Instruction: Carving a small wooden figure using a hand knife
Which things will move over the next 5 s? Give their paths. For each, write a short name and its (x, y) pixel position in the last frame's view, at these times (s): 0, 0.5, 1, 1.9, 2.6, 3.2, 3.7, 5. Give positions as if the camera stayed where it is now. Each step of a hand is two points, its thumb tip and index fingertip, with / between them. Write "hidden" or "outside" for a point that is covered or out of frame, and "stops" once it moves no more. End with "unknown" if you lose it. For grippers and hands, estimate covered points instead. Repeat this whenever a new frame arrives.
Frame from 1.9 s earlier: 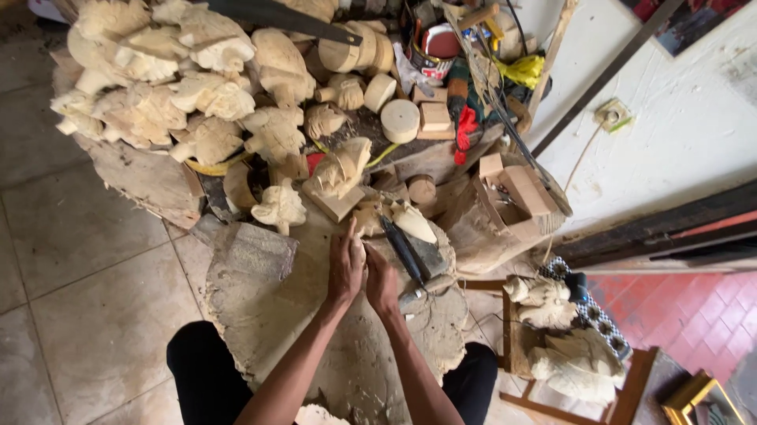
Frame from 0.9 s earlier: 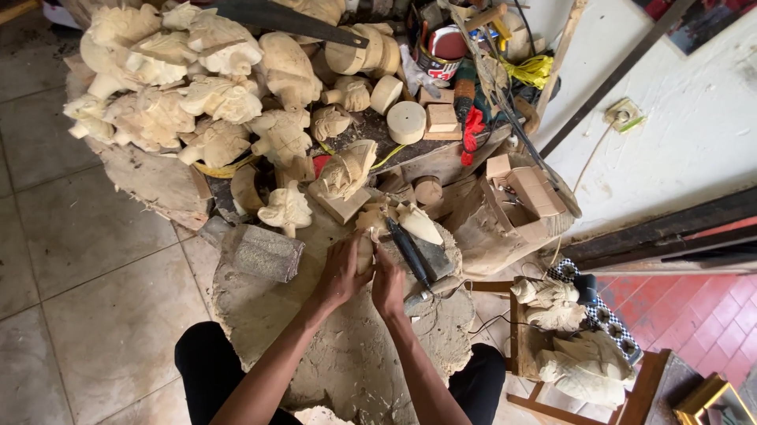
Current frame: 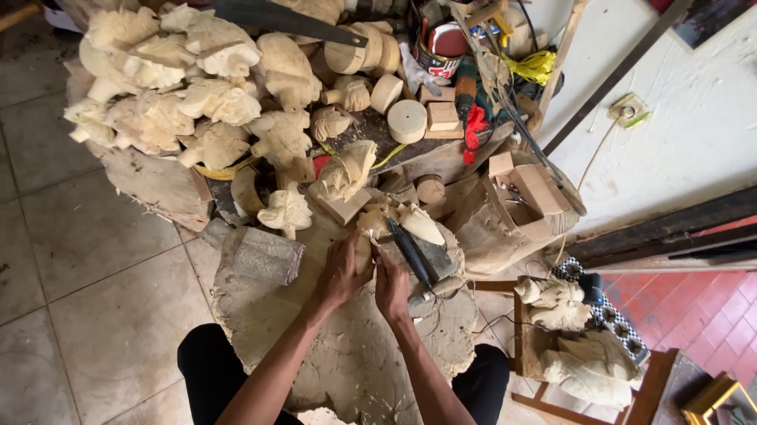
small folded piece of sandpaper: (375, 242) (383, 237) (378, 240) (370, 246) (369, 241) (358, 256) stops
left hand: (373, 267)/(363, 229) (361, 272)/(362, 240) (360, 285)/(364, 238) (367, 282)/(357, 247) (371, 280)/(358, 245) (367, 285)/(358, 246) (368, 282)/(357, 244) (353, 290)/(354, 245)
right hand: (381, 263)/(372, 252) (399, 255)/(389, 237) (389, 260)/(378, 245) (368, 271)/(364, 253) (368, 267)/(365, 248) (359, 281)/(353, 263) (365, 269)/(359, 255) (365, 277)/(352, 264)

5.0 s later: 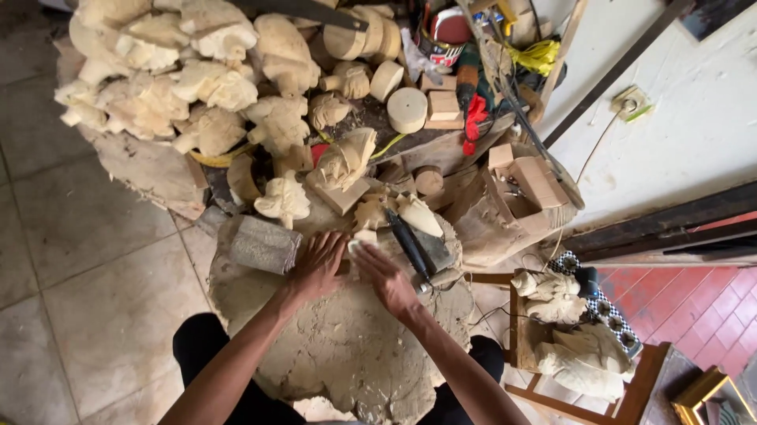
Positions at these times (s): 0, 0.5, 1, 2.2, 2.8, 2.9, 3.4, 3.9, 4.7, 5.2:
small folded piece of sandpaper: (356, 248) (355, 248) (356, 247) (352, 251) (368, 237) (355, 248) (362, 241) (361, 236) (367, 240) (349, 254)
right hand: (361, 269)/(349, 257) (365, 267)/(351, 259) (362, 268)/(352, 257) (360, 252)/(355, 238) (362, 258)/(358, 245) (356, 269)/(353, 256) (362, 263)/(360, 248) (368, 251)/(361, 241) (363, 258)/(355, 249) (358, 270)/(352, 259)

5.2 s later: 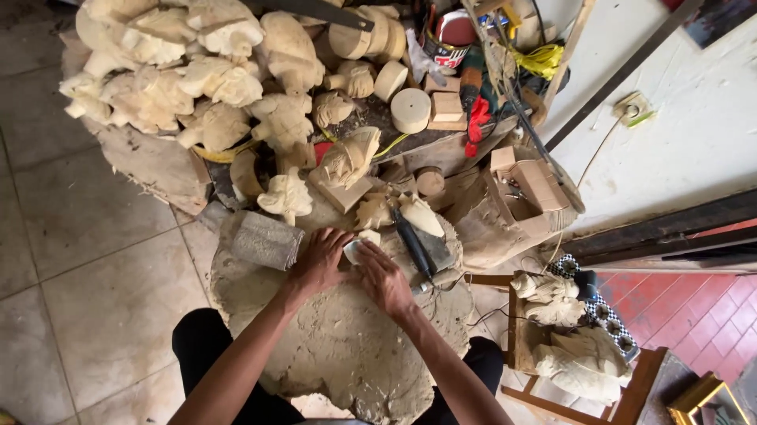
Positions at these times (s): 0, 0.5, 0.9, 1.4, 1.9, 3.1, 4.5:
small folded piece of sandpaper: (351, 251) (369, 235) (367, 238) (365, 239) (365, 237) (371, 240) (358, 251)
right hand: (360, 267)/(355, 256) (376, 242)/(368, 239) (363, 251)/(363, 231) (360, 262)/(356, 245) (373, 245)/(368, 231) (367, 261)/(363, 244) (360, 267)/(353, 251)

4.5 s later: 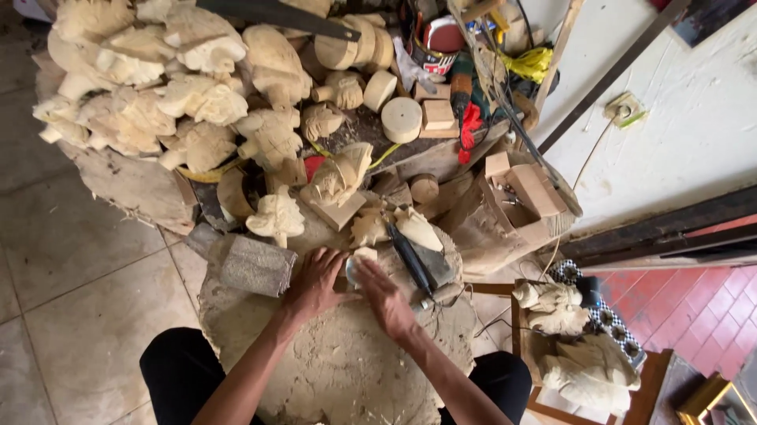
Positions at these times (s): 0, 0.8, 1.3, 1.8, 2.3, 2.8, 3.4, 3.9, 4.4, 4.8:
small carved wooden figure: (363, 257) (360, 260) (356, 269) (352, 269) (353, 269) (351, 268) (353, 266) (362, 256) (360, 255) (355, 266)
small folded piece of sandpaper: (352, 270) (357, 262) (360, 256) (357, 258) (359, 262) (359, 258) (353, 256) (353, 270) (349, 261) (360, 259)
right hand: (355, 287)/(348, 271) (372, 268)/(363, 252) (366, 273)/(358, 254) (362, 270)/(355, 259) (364, 273)/(353, 260) (366, 271)/(359, 256) (353, 277)/(353, 257) (360, 286)/(351, 272) (359, 277)/(342, 267) (371, 277)/(355, 266)

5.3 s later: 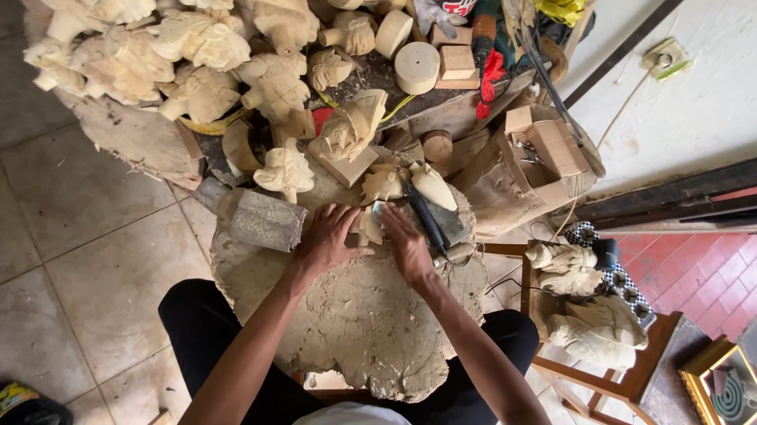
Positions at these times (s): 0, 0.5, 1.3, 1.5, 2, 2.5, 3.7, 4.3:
small folded piece of sandpaper: (377, 211) (372, 216) (358, 232) (359, 227) (358, 236) (361, 228) (368, 233) (383, 212)
right hand: (384, 229)/(375, 216) (391, 230)/(378, 216) (379, 222)/(369, 208) (381, 225)/(371, 209) (370, 250)/(352, 239) (370, 238)/(355, 230) (406, 232)/(396, 212) (386, 237)/(375, 223)

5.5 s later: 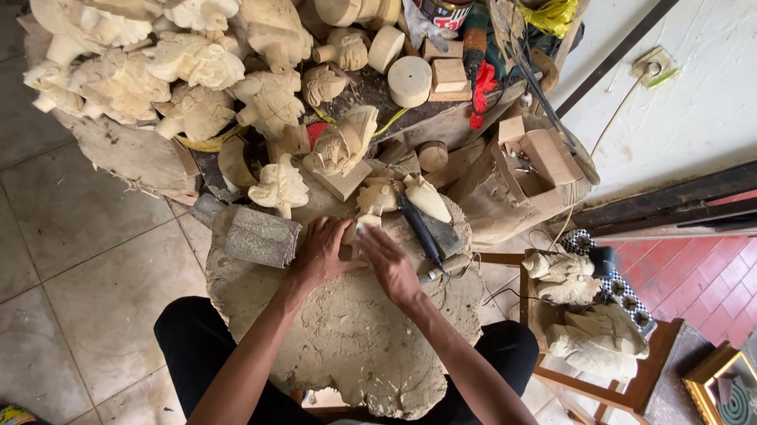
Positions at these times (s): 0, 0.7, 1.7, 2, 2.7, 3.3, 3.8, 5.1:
small carved wooden figure: (364, 228) (367, 229) (371, 233) (359, 229) (357, 235) (357, 241) (362, 241) (366, 237)
small folded piece of sandpaper: (361, 231) (353, 237) (402, 216) (385, 220) (366, 223) (359, 229) (370, 231) (356, 240)
left hand: (363, 266)/(352, 222) (357, 267)/(352, 224) (371, 242)/(365, 230) (361, 244)/(351, 214) (367, 261)/(354, 218) (366, 265)/(349, 220) (367, 270)/(352, 222) (361, 272)/(350, 220)
right hand: (367, 246)/(357, 233) (372, 248)/(362, 245) (409, 224)/(399, 215) (390, 231)/(382, 220) (364, 243)/(360, 231) (362, 245)/(354, 237) (364, 246)/(359, 233) (370, 242)/(364, 232)

